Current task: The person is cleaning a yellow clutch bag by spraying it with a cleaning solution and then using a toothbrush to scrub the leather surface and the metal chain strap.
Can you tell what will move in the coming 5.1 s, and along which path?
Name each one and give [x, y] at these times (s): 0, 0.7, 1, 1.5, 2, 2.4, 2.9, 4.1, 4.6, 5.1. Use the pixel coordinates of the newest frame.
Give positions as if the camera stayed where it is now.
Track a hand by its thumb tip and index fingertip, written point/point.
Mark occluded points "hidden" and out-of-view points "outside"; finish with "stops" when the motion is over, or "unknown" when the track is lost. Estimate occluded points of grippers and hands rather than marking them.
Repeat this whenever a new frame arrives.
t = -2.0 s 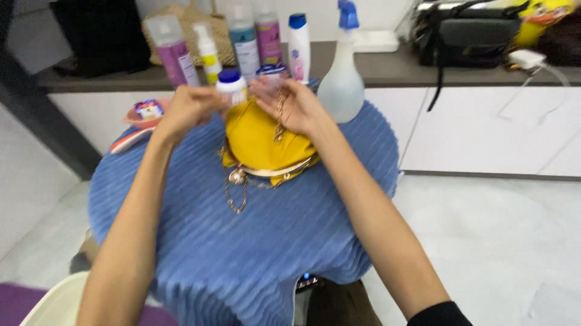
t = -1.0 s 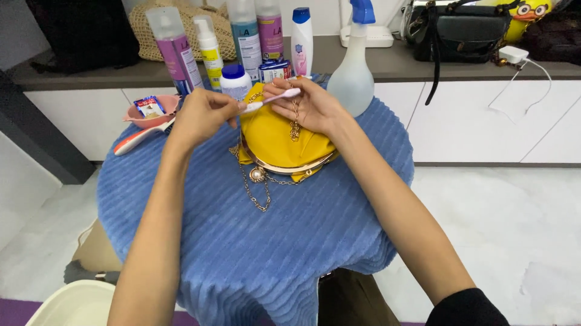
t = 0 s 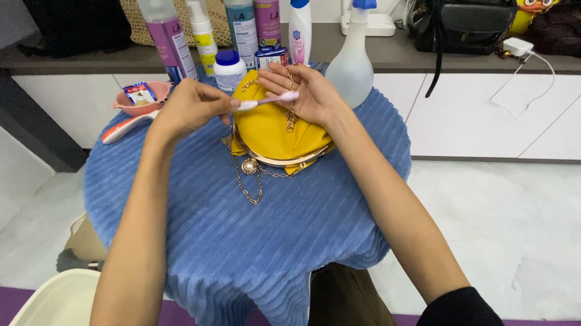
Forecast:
pink and white toothbrush: [248, 105] [252, 111] [250, 103] [249, 110] [249, 92] [252, 108] [251, 91] [246, 67] [222, 57] [253, 74]
gold chain strap: [292, 89] [292, 89] [292, 91] [292, 87] [294, 93] [293, 91] [293, 95] [269, 113] [276, 105] [291, 87]
left hand: [234, 109]/[237, 110] [244, 107]/[238, 126] [240, 100]/[229, 122] [242, 107]/[230, 128] [238, 89]/[239, 104] [246, 105]/[235, 125] [241, 87]/[243, 100] [253, 88]/[249, 108] [229, 76]/[227, 89] [241, 76]/[246, 87]
right hand: [286, 67]/[267, 63] [286, 68]/[269, 65] [285, 69]/[267, 67] [286, 67]/[268, 65] [284, 69]/[266, 66] [286, 67]/[268, 65] [287, 65]/[267, 66] [254, 94]/[241, 116] [264, 84]/[255, 102] [284, 64]/[273, 63]

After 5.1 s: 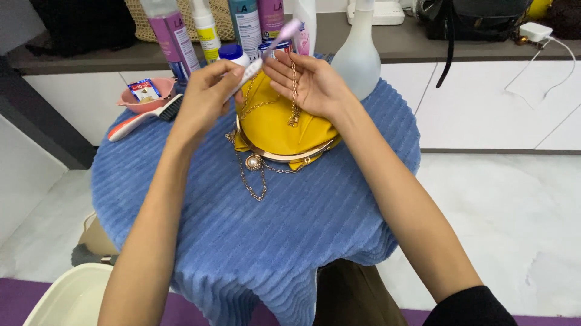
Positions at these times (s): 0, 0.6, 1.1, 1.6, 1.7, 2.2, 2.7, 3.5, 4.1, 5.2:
pink and white toothbrush: [254, 67] [252, 89] [260, 102] [256, 85] [260, 95] [263, 109] [256, 84] [255, 84] [259, 109] [211, 51]
gold chain strap: [294, 80] [296, 85] [298, 79] [296, 83] [298, 80] [299, 80] [300, 82] [298, 83] [299, 79] [280, 88]
left hand: [242, 68]/[248, 80] [241, 85]/[242, 102] [253, 108]/[255, 108] [251, 87]/[247, 96] [256, 98]/[233, 117] [257, 112]/[254, 118] [251, 86]/[249, 95] [251, 87]/[245, 88] [253, 112]/[250, 113] [221, 75]/[220, 86]
right hand: [287, 55]/[275, 54] [291, 56]/[276, 53] [295, 53]/[278, 49] [291, 54]/[274, 53] [292, 56]/[276, 51] [296, 52]/[278, 48] [292, 54]/[274, 53] [290, 54]/[271, 53] [294, 53]/[275, 52] [271, 75]/[267, 86]

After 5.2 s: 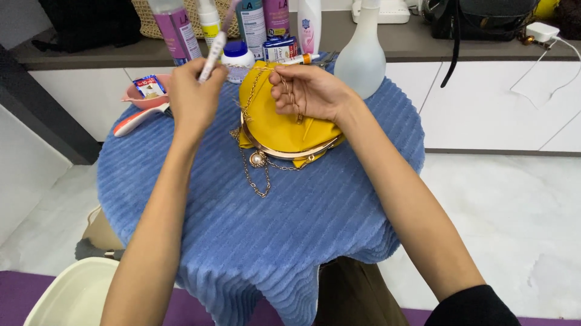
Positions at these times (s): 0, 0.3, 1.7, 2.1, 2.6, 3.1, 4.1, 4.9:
pink and white toothbrush: [217, 47] [252, 63] [265, 91] [263, 88] [262, 106] [260, 88] [251, 89] [253, 63]
gold chain strap: [284, 84] [296, 79] [302, 82] [301, 83] [305, 77] [302, 84] [297, 78] [286, 92]
left hand: [226, 71]/[225, 83] [238, 62]/[244, 71] [256, 95]/[256, 93] [256, 95]/[255, 91] [253, 109]/[252, 113] [247, 94]/[253, 93] [243, 95]/[244, 93] [266, 91]/[267, 77]
right hand: [275, 71]/[272, 82] [290, 54]/[277, 55] [296, 55]/[278, 51] [296, 56]/[280, 50] [300, 53]/[283, 46] [293, 58]/[276, 54] [299, 53]/[287, 50] [275, 68]/[263, 82]

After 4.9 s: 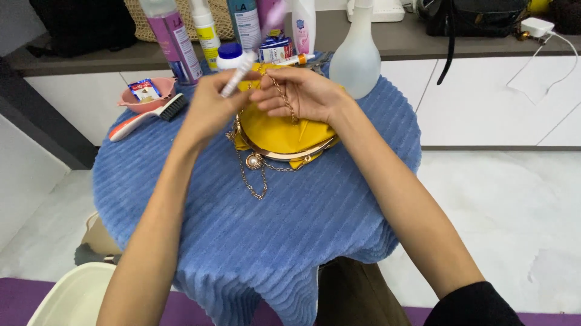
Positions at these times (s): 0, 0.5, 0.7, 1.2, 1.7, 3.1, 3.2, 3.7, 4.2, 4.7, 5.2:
pink and white toothbrush: [246, 63] [178, 39] [239, 56] [254, 96] [250, 81] [257, 98] [253, 85] [259, 104] [238, 87] [244, 83] [248, 94]
gold chain strap: [281, 92] [279, 89] [288, 81] [295, 78] [295, 81] [297, 76] [296, 80] [295, 76] [286, 81] stops
left hand: [260, 92]/[261, 77] [210, 64]/[214, 65] [236, 66]/[235, 67] [241, 92]/[233, 111] [237, 81]/[235, 96] [245, 93]/[239, 113] [241, 83]/[238, 99] [250, 100]/[238, 123] [226, 83]/[218, 108] [233, 81]/[228, 100] [237, 90]/[225, 114]
right hand: [269, 68]/[257, 83] [268, 69]/[261, 82] [277, 58]/[265, 62] [288, 51]/[274, 52] [288, 51]/[273, 52] [288, 53]/[274, 51] [287, 53]/[272, 52] [287, 54]/[273, 53] [289, 56]/[273, 54] [288, 55]/[272, 55] [291, 54]/[276, 51]

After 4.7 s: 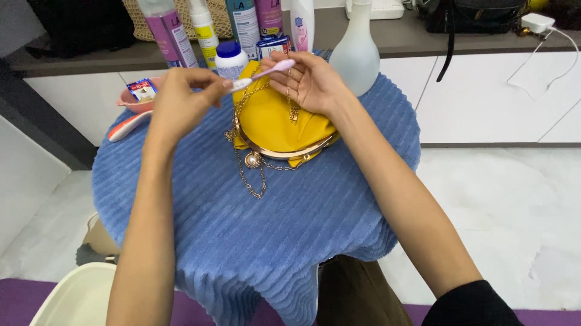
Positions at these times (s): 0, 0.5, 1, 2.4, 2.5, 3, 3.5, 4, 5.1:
pink and white toothbrush: [242, 83] [246, 94] [256, 104] [225, 46] [242, 63] [250, 85] [254, 103] [250, 83] [250, 90]
left hand: [232, 81]/[227, 101] [235, 90]/[223, 115] [247, 100]/[234, 123] [219, 56]/[224, 62] [231, 72]/[236, 81] [236, 85]/[237, 97] [243, 100]/[238, 117] [236, 82]/[237, 98] [236, 88]/[236, 104]

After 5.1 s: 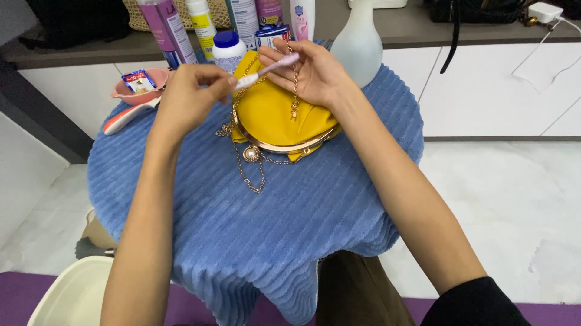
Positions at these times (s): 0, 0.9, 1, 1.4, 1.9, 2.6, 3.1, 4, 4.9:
pink and white toothbrush: [248, 81] [250, 79] [247, 77] [252, 89] [250, 80] [249, 82] [249, 79] [218, 66] [236, 47]
gold chain strap: [295, 74] [296, 74] [295, 72] [294, 69] [295, 74] [295, 74] [295, 74] [283, 80] [281, 75]
left hand: [234, 78]/[234, 96] [236, 78]/[233, 99] [232, 74]/[227, 96] [239, 85]/[235, 104] [234, 81]/[239, 90] [236, 80]/[235, 100] [232, 76]/[231, 97] [199, 72]/[206, 77] [223, 54]/[230, 62]
right hand: [284, 45]/[274, 41] [285, 43]/[275, 40] [284, 41]/[273, 38] [286, 43]/[273, 40] [288, 43]/[271, 38] [285, 42]/[276, 38] [284, 42]/[274, 39] [287, 44]/[272, 41] [276, 45]/[264, 52]

